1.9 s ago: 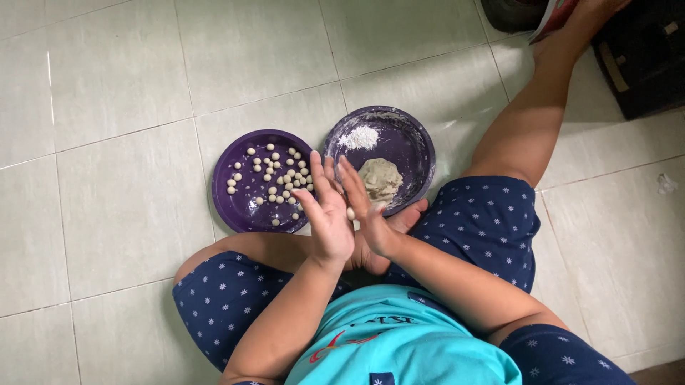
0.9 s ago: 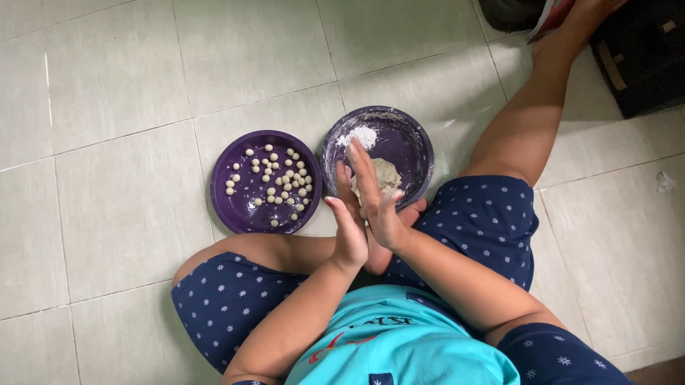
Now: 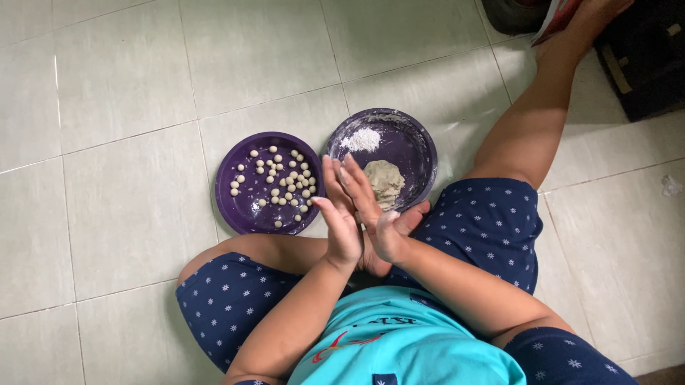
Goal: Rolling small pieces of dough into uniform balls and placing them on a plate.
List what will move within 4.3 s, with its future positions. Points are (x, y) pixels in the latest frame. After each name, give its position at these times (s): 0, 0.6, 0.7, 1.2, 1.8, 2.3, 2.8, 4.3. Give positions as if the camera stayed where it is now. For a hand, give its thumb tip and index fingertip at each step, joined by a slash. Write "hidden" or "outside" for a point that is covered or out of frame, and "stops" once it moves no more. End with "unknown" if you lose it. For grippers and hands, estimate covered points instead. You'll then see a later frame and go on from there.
left hand: (312, 201)/(327, 159) (317, 198)/(326, 163) (312, 200)/(322, 162) (337, 199)/(351, 178) (243, 190)/(243, 190) (279, 191)/(282, 189) (281, 191)/(285, 188) (304, 175)/(339, 167)

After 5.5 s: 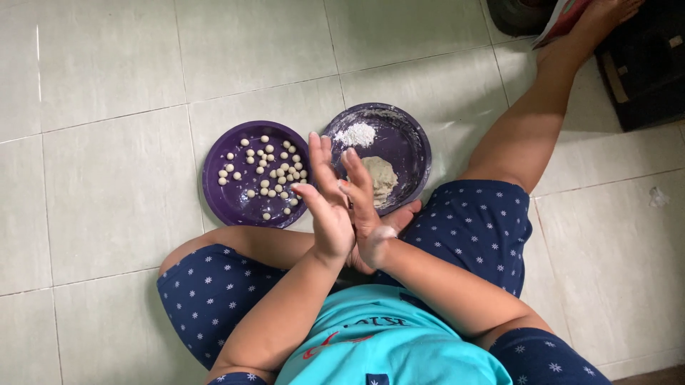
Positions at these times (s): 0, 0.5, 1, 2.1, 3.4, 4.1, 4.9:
left hand: (294, 188)/(311, 136) (325, 197)/(341, 152) (323, 199)/(344, 146) (321, 192)/(346, 144) (292, 182)/(322, 141) (312, 186)/(350, 156) (333, 196)/(351, 163)
right hand: (379, 212)/(336, 159) (404, 187)/(358, 136) (401, 180)/(354, 132) (412, 204)/(349, 136) (391, 223)/(331, 164) (397, 221)/(329, 162) (411, 191)/(354, 136)

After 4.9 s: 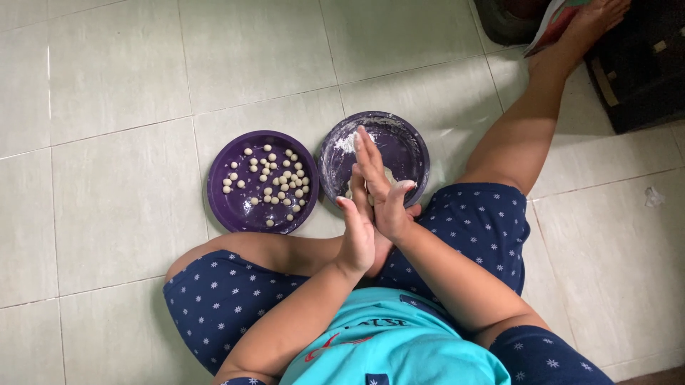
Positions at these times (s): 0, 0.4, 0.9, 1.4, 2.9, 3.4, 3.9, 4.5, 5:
small dough ball: (371, 199) (306, 196) (265, 195) hidden (247, 170) stops
small dough ball: hidden hidden hidden hidden (375, 189) (340, 216) hidden hidden hidden
left hand: (334, 198)/(351, 165) (341, 204)/(337, 171) (239, 189)/(257, 184) (274, 181)/(277, 180) (314, 175)/(325, 173) (316, 174)/(358, 169) (341, 181)/(367, 165) (315, 197)/(337, 157) (313, 196)/(346, 170)
right hand: (410, 191)/(353, 139) (368, 257)/(322, 191) (374, 198)/(366, 175) (377, 194)/(380, 172) (376, 195)/(374, 188) (339, 215)/(337, 207) (390, 202)/(355, 148) (386, 189)/(346, 159) (395, 230)/(343, 175)

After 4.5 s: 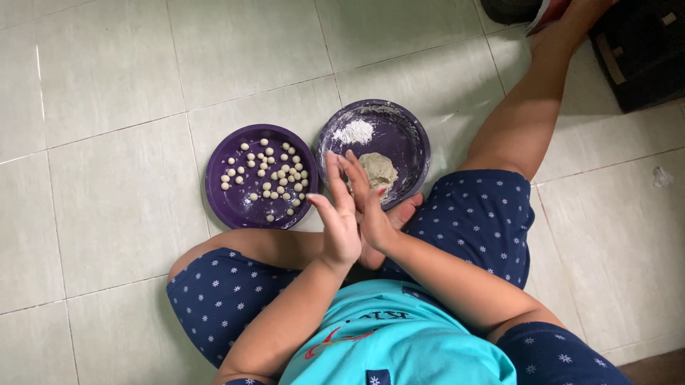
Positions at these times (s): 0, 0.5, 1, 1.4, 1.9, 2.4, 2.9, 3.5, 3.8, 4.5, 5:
left hand: (308, 196)/(330, 153) (308, 194)/(341, 166) (312, 193)/(337, 159) (312, 194)/(336, 166) (325, 190)/(348, 162) (323, 189)/(344, 161) (305, 185)/(337, 154) (305, 185)/(338, 160) (317, 180)/(358, 159) (321, 182)/(368, 171) (307, 183)/(356, 158)
right hand: (381, 185)/(340, 154) (390, 227)/(336, 172) (387, 199)/(340, 150) (384, 230)/(331, 173) (398, 205)/(341, 152) (390, 196)/(347, 142) (387, 210)/(338, 161) (391, 230)/(330, 178) (376, 201)/(334, 157) (343, 205)/(334, 158) (390, 210)/(339, 162)

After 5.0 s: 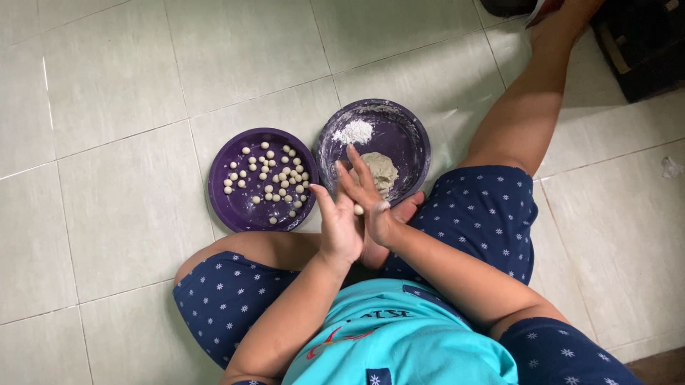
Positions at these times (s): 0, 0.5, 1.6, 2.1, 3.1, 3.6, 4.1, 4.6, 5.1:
left hand: (304, 185)/(353, 158) (311, 178)/(350, 165) (328, 191)/(343, 157) (308, 198)/(330, 164) (311, 195)/(350, 162) (329, 198)/(356, 169) (317, 194)/(346, 160) (302, 187)/(337, 156) (333, 193)/(365, 171)
right hand: (388, 209)/(336, 163) (377, 236)/(328, 174) (385, 218)/(335, 172) (396, 198)/(342, 157) (375, 231)/(332, 177) (370, 203)/(348, 146) (392, 213)/(345, 154) (384, 228)/(335, 173) (384, 225)/(336, 168)

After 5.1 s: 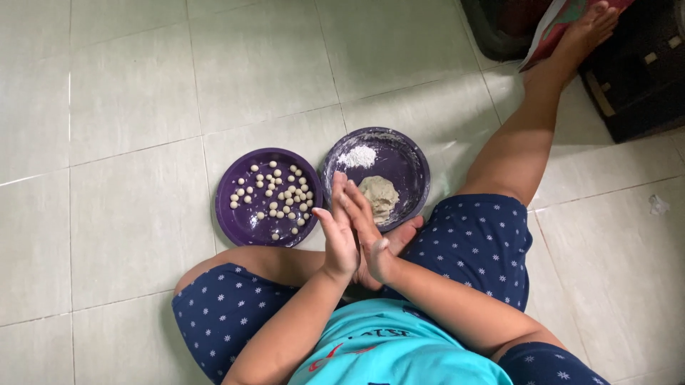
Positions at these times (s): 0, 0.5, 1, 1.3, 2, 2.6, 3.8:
small dough ball: hidden (355, 230) (244, 223) hidden hidden hidden hidden
left hand: (335, 213)/(366, 194) (337, 208)/(358, 210) (228, 205)/(236, 206) (221, 204)/(229, 205) (246, 200)/(246, 200) (249, 196)/(253, 196) (272, 197)/(274, 196)
right hand: (384, 244)/(341, 188) (399, 212)/(363, 178) (408, 179)/(403, 186) (400, 191)/(399, 190) (384, 205)/(388, 192) (382, 204)/(386, 191) (395, 211)/(396, 210)

